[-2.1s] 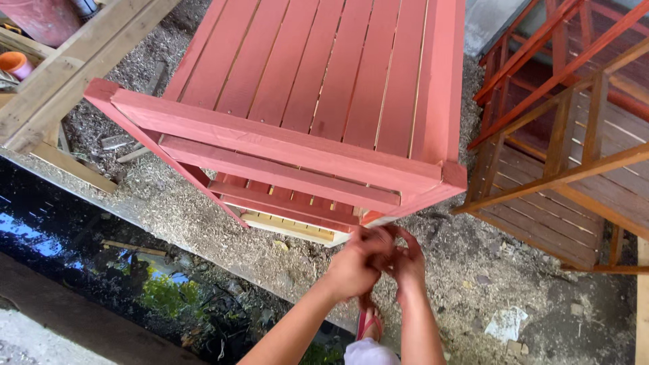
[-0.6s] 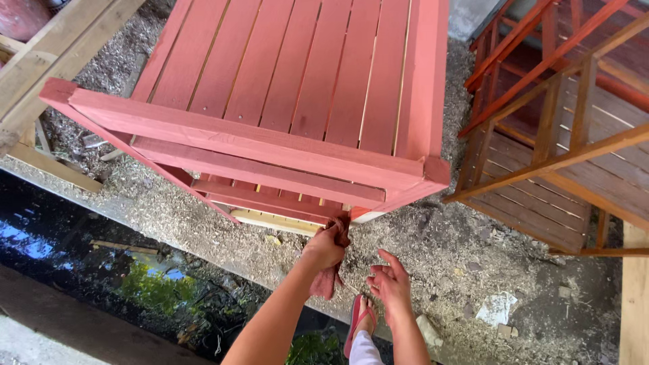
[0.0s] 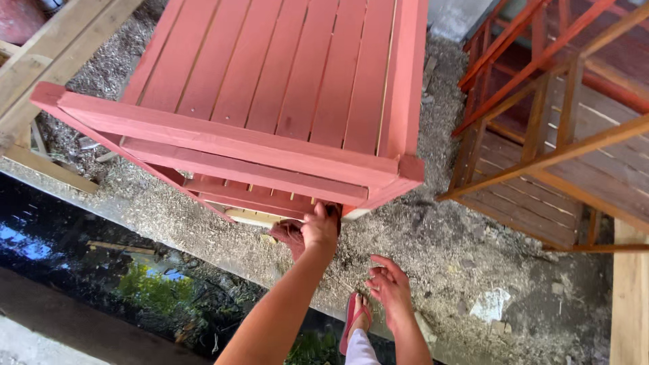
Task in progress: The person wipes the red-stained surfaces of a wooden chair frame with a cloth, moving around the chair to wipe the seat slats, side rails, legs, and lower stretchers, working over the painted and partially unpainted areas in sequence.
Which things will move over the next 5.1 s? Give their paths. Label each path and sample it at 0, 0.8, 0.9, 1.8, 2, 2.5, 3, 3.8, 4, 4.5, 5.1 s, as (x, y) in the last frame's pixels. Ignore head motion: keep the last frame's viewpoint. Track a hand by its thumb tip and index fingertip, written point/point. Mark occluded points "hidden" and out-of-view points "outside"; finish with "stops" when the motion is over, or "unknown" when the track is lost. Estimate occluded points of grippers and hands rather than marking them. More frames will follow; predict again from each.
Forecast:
reddish-brown stained cloth: (302, 231) (293, 223) (300, 225) (313, 229) (288, 233) (224, 208) (209, 205) (323, 229) (328, 239) (328, 271) (325, 250)
left hand: (329, 231)/(326, 217) (318, 232)/(320, 216) (323, 228)/(329, 211) (327, 235)/(330, 216) (312, 234)/(315, 215) (226, 220)/(235, 191) (209, 209)/(205, 185) (331, 245)/(332, 221) (332, 248)/(336, 219) (340, 261)/(355, 240) (333, 227)/(314, 219)
right hand: (374, 275)/(372, 258) (356, 257)/(355, 243) (357, 262)/(356, 250) (348, 254)/(349, 235) (343, 254)/(344, 236) (299, 250)/(301, 235) (298, 262)/(297, 250) (352, 273)/(352, 261) (355, 270)/(355, 256) (342, 244)/(345, 224) (338, 229)/(349, 202)

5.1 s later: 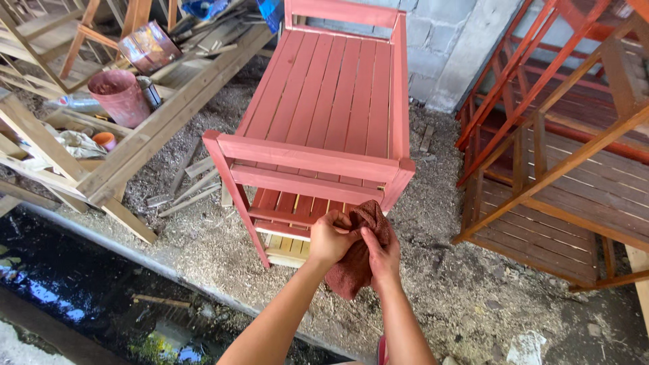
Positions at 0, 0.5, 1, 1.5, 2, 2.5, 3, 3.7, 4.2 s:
reddish-brown stained cloth: (357, 248) (350, 222) (360, 214) (362, 203) (341, 220) (318, 214) (367, 221) (401, 190) (392, 232)
left hand: (361, 229)/(347, 224) (318, 201)/(317, 191) (338, 206)/(337, 210) (345, 194)/(349, 201) (329, 202)/(333, 207) (313, 186)/(313, 193) (361, 193)/(358, 198) (362, 225)/(359, 217) (352, 221)/(351, 214)
right hand: (366, 229)/(372, 214) (348, 215)/(357, 190) (364, 202)/(380, 186) (367, 199)/(377, 183) (349, 208)/(353, 192) (338, 199)/(340, 185) (367, 222)/(378, 201) (390, 192)/(407, 175) (384, 240)/(393, 219)

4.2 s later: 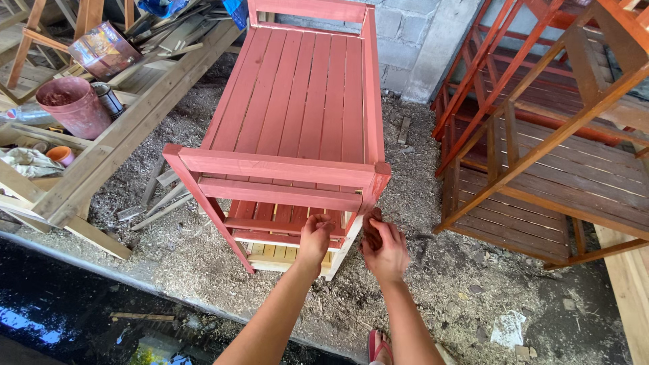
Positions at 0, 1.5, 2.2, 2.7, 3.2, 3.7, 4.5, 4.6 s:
reddish-brown stained cloth: (372, 231) (333, 210) (335, 185) (345, 132) (341, 112) (342, 69) (352, 43) (365, 40)
left hand: (332, 223)/(330, 216) (290, 190)/(296, 184) (291, 166)/(298, 164) (298, 101)/(303, 98) (289, 14)/(297, 8) (291, 62)/(302, 62) (345, 99)/(336, 92) (345, 91)/(337, 77)
right hand: (365, 240)/(373, 219) (334, 206)/(339, 187) (346, 173)/(351, 156) (357, 125)/(357, 106) (349, 101)/(345, 85) (347, 54)/(345, 45) (361, 29)/(360, 22) (378, 25)/(375, 17)

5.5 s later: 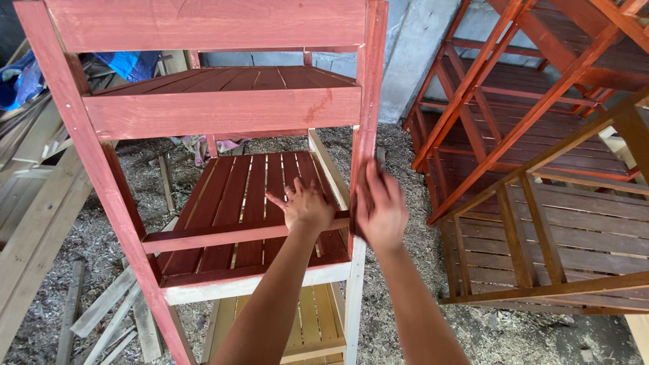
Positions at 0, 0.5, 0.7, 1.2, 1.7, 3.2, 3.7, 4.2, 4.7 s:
reddish-brown stained cloth: (365, 198) (363, 146) (357, 158) (356, 255) (362, 58) (327, 214) (324, 212) (326, 190) (336, 190)
left hand: (321, 207)/(309, 179) (320, 207)/(306, 183) (317, 206)/(304, 182) (318, 202)/(304, 180) (313, 206)/(302, 171) (322, 184)/(317, 179) (313, 170)/(307, 164) (304, 141)/(308, 137) (349, 160)/(345, 135)
right hand: (360, 189)/(370, 166) (365, 92)/(379, 69) (363, 102)/(377, 72) (356, 228)/(358, 207) outside (330, 183)/(347, 173) (353, 149)/(363, 143) (354, 146)/(348, 145) (359, 154)/(350, 165)

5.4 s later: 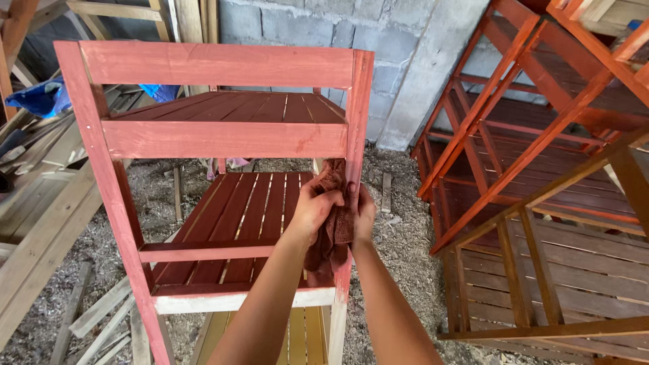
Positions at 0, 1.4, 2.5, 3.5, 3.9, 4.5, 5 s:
reddish-brown stained cloth: (331, 225) (339, 217) (328, 273) (341, 221) (344, 218) (342, 227) (341, 260)
left hand: (339, 197)/(336, 167) (344, 207)/(344, 193) (336, 253)/(323, 224) (343, 231)/(345, 191) (302, 270)/(305, 265) (307, 229)/(305, 215) (306, 222)/(289, 200)
right hand: (353, 184)/(344, 189) (371, 186)/(353, 191) (376, 178)/(358, 177) (349, 173)/(345, 170) (349, 180)/(354, 175) (347, 189)/(346, 180) (355, 228)/(367, 223)

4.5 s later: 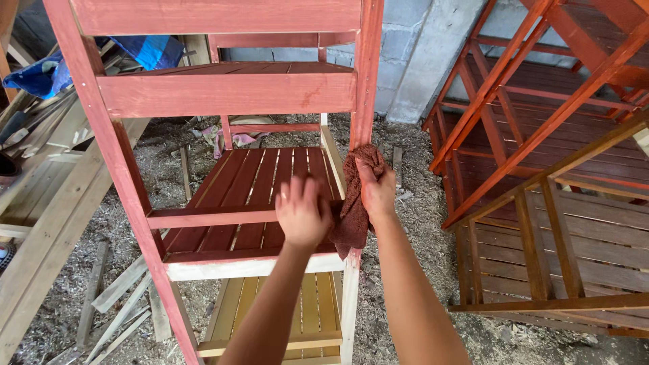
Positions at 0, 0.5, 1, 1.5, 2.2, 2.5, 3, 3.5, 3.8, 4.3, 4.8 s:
reddish-brown stained cloth: (355, 198) (354, 231) (367, 117) (357, 156) (352, 283) (355, 188) (343, 247) (342, 266) (344, 262) stops
left hand: (319, 200)/(316, 186) (316, 194)/(299, 172) (322, 197)/(302, 173) (316, 200)/(301, 176) (322, 190)/(308, 171) (321, 195)/(308, 172) (313, 182)/(294, 157) (310, 157)/(297, 140) (299, 213)/(293, 198) (321, 306)/(316, 292) (322, 295)/(313, 275)
right hand: (359, 157)/(359, 149) (368, 198)/(381, 193) (377, 73)/(395, 58) (353, 154)/(364, 128) (353, 270)/(363, 256) (365, 168)/(376, 148) (354, 238)/(364, 225) (337, 256)/(356, 243) (337, 256)/(358, 242) (346, 255)/(363, 241) (345, 251)/(355, 234)

